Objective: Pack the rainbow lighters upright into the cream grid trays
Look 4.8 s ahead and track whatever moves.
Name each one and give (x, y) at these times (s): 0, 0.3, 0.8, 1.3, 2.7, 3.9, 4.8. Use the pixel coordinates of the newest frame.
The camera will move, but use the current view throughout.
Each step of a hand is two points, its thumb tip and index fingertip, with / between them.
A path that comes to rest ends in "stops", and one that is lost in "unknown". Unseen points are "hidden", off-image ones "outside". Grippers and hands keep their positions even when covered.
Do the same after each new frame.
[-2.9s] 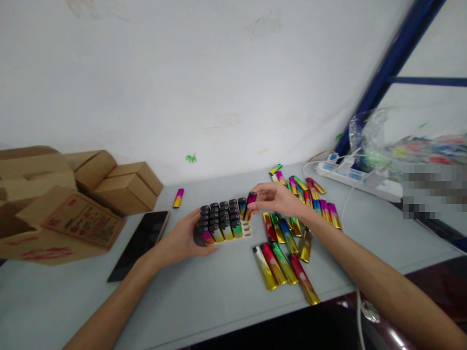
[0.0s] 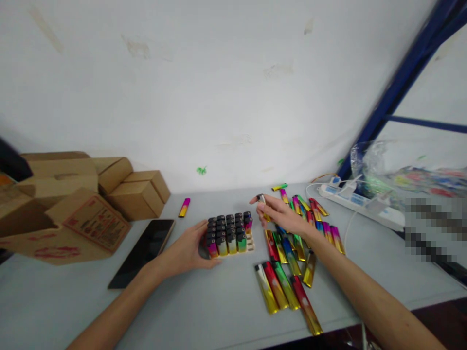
silver and gold lighter: (263, 206) (264, 203) (275, 198) (256, 223) (248, 227) stops
green and gold lighter: (279, 187) (279, 187) (279, 187) (279, 187) (283, 186) (269, 195) (274, 205)
right hand: (259, 205)/(252, 205) (257, 200)/(265, 215) (265, 195)/(268, 203) (252, 223)/(253, 221) (272, 195)/(271, 188) (266, 193)/(268, 195) (268, 193)/(277, 212)

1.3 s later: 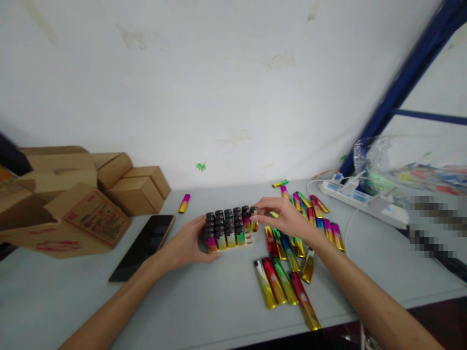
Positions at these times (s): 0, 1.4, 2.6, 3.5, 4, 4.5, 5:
green and gold lighter: (280, 183) (283, 182) (270, 191) (274, 202) (273, 199) (257, 214) (251, 220)
right hand: (251, 219)/(252, 217) (272, 192)/(271, 185) (266, 189)/(268, 191) (267, 189)/(277, 208) (269, 185)/(262, 201) (255, 211)/(258, 207) (249, 222)/(254, 219)

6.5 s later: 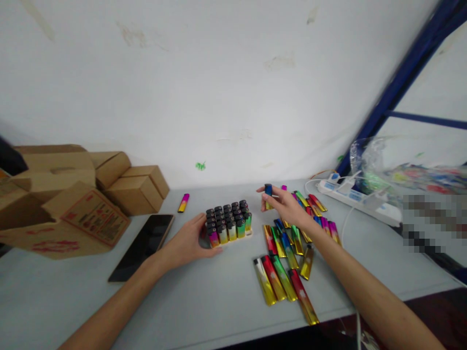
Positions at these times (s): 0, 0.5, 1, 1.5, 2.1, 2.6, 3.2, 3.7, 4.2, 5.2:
blue and gold lighter: (269, 195) (272, 202) (268, 194) (256, 219) (249, 218) (249, 219) (247, 219) (247, 218) (246, 214) (235, 195)
cream grid tray full of lighters: (229, 228) (229, 228) (229, 228) (227, 223) (226, 224) (227, 224) (227, 222) (229, 221) (228, 215) (220, 197)
left hand: (221, 247)/(218, 227) (220, 246)/(219, 226) (221, 247)/(217, 228) (220, 243)/(215, 224) (220, 244)/(216, 222) (221, 244)/(217, 222) (226, 240)/(216, 215) (227, 237)/(216, 211) unknown
right hand: (262, 196)/(257, 194) (259, 197)/(274, 210) (262, 193)/(258, 199) (255, 220)/(251, 211) (249, 221)/(248, 213) (249, 221)/(252, 215) (247, 224)/(247, 214) (244, 234)/(240, 196) (243, 231)/(241, 192) (234, 208)/(229, 179)

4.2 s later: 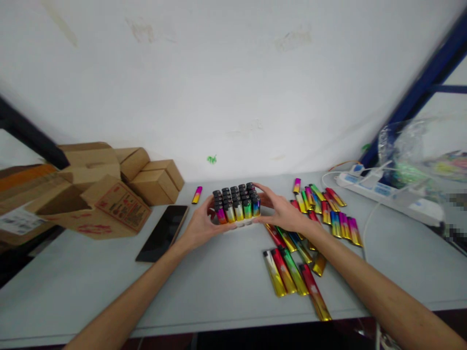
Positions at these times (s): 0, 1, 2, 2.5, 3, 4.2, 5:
blue and gold lighter: (256, 206) (246, 188) stops
cream grid tray full of lighters: (237, 207) (231, 189) stops
red and gold lighter: hidden hidden (300, 190) (283, 195) (282, 187) (267, 202) (229, 211)
right hand: (253, 223)/(251, 184) (245, 201)/(240, 171) (289, 201)/(296, 196) (279, 200)/(284, 198) (272, 189)/(272, 194) (263, 201)/(259, 201) (227, 210)/(232, 213)

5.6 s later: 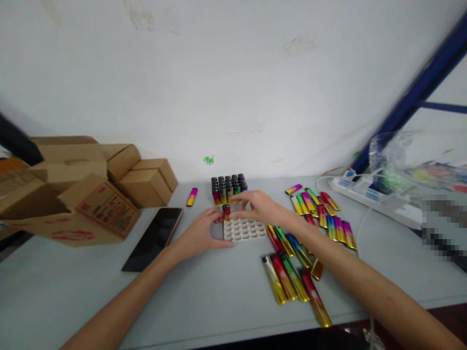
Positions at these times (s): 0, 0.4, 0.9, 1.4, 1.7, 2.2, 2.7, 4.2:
red and gold lighter: (275, 240) (275, 238) (269, 207) (269, 199) (273, 202) (284, 203) (285, 204) (232, 214)
right hand: (231, 214)/(231, 206) (269, 232)/(275, 222) (266, 201)/(266, 203) (267, 199)/(262, 193) (266, 199)/(266, 198) (276, 190)/(282, 210) (276, 193)/(282, 211) (229, 218)/(231, 217)

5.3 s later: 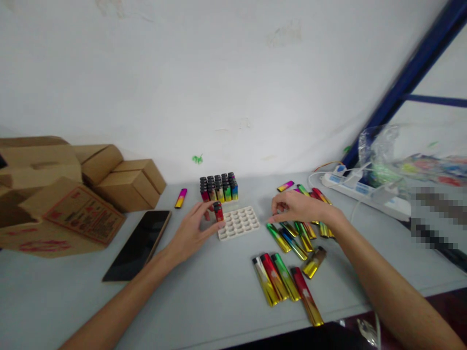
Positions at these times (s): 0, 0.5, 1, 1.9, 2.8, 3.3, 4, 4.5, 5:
green and gold lighter: (278, 237) (268, 229) (265, 204) (269, 199) (235, 218) (233, 222) (226, 223) stops
blue and gold lighter: (289, 229) (289, 229) (289, 229) (289, 229) (289, 229) (289, 229) (285, 226) (263, 212) (265, 209)
left hand: (224, 221)/(218, 204) (226, 215)/(218, 211) (228, 230)/(219, 211) (226, 239)/(221, 216) (237, 244)/(226, 225) (237, 244)/(227, 226) (234, 243)/(223, 225) stops
right hand: (268, 223)/(277, 219) (262, 227)/(265, 223) (256, 203)/(255, 208) (265, 188)/(269, 205) (232, 222)/(235, 218) (231, 225)/(230, 219) (272, 217)/(277, 214) (255, 207)/(260, 207) (251, 205)/(263, 217)

